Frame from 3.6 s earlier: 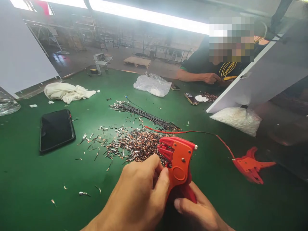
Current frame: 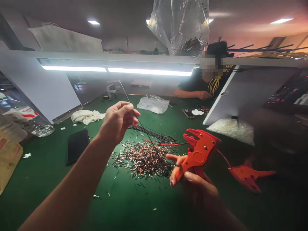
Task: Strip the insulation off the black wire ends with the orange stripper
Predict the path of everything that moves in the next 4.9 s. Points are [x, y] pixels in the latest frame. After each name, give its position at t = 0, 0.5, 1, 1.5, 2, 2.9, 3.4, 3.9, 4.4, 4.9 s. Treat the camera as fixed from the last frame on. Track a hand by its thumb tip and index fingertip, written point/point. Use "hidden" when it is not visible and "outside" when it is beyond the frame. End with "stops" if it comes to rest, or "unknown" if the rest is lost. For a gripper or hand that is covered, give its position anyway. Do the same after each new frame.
orange wire stripper: [197, 156] [189, 159] [190, 169] [190, 164] [187, 156] [183, 175] [186, 166] [181, 175] [182, 173] [180, 164]
thin black wire: [137, 120] [139, 135] [149, 145] [153, 161] [170, 168] [165, 173] [158, 172] [114, 140] [124, 142] [126, 180]
left hand: [134, 107]/[132, 107] [142, 132]/[138, 132] [162, 154]/[163, 159] [153, 149]/[151, 157] [143, 155]/[149, 154] [165, 162]/[162, 172] [161, 158]/[158, 169] [118, 135]/[119, 142] [130, 138]/[131, 146] [146, 163]/[150, 168]
right hand: [186, 173]/[179, 166] [185, 195]/[177, 180] [184, 211]/[175, 187] [186, 200]/[172, 177] [182, 174]/[170, 153] [183, 202]/[165, 190] [184, 196]/[166, 178] [183, 207]/[166, 192] [185, 205]/[166, 191] [178, 192]/[165, 178]

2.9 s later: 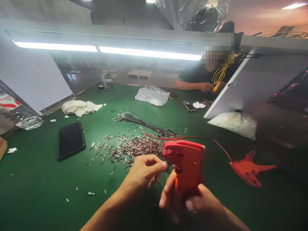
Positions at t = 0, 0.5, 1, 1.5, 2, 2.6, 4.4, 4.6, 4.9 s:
orange wire stripper: [188, 175] [191, 164] [184, 174] [185, 171] [183, 162] [178, 172] [178, 173] stops
thin black wire: [166, 172] [158, 170] [107, 135] [119, 138] [122, 184] [139, 191] [122, 164] hidden hidden
left hand: [166, 159]/[162, 169] [162, 155]/[159, 167] [112, 129]/[113, 138] [126, 134]/[128, 143] [145, 163]/[151, 169] [156, 174]/[163, 179] [153, 171]/[134, 196] unknown
right hand: [188, 206]/[167, 191] [188, 199]/[168, 178] [187, 210]/[167, 193] [189, 208]/[167, 192] [180, 193]/[166, 176] [180, 209]/[161, 193] [171, 186]/[172, 206] [171, 185]/[171, 203] [172, 192]/[166, 201]

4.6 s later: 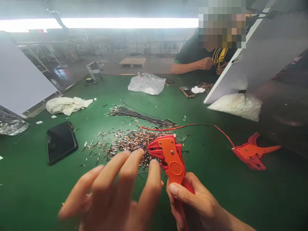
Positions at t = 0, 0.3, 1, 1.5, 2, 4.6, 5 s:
orange wire stripper: [176, 168] [175, 170] [175, 155] [173, 162] [173, 161] [163, 173] [164, 174]
right hand: [170, 183]/[171, 200] [172, 191]/[166, 199] [186, 205]/[175, 190] [182, 219]/[171, 200] [172, 210]/[163, 195] [171, 185]/[169, 194] [166, 186]/[171, 195]

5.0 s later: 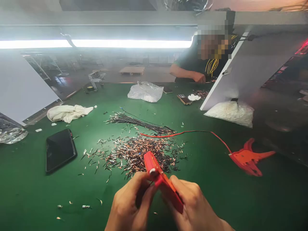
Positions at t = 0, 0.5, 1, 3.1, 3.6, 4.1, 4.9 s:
orange wire stripper: [164, 182] [168, 177] [166, 182] [160, 152] [156, 149] [178, 148] [170, 156]
thin black wire: hidden [92, 200] [94, 197] hidden hidden hidden [91, 187]
left hand: [152, 185]/[158, 181] [152, 180]/[158, 190] [152, 182]/[156, 197] unknown
right hand: [165, 194]/[171, 204] [168, 197]/[167, 214] [173, 217]/[165, 211] [156, 164]/[165, 161] [155, 161]/[164, 151] [189, 156]/[172, 157] [176, 193]/[163, 177]

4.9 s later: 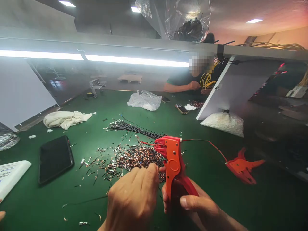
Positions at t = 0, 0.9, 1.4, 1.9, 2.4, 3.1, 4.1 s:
orange wire stripper: [173, 165] [174, 165] [174, 165] [176, 170] [183, 168] [182, 162] [184, 179]
thin black wire: [99, 198] [110, 203] [104, 197] [103, 196] [107, 200] hidden [148, 161]
left hand: [155, 172]/[156, 175] [161, 187]/[165, 193] [155, 175]/[159, 182] [153, 173]/[158, 175] [148, 177]/[160, 176] [170, 196]/[167, 175] [140, 163]/[147, 164]

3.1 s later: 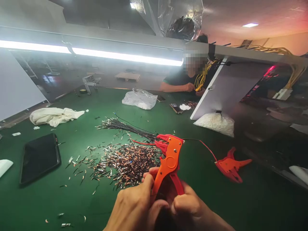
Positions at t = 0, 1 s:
orange wire stripper: [170, 162] [170, 179]
left hand: [157, 196]/[155, 175] [125, 163]/[131, 164]
right hand: [175, 214]/[155, 173] [183, 224]/[154, 207]

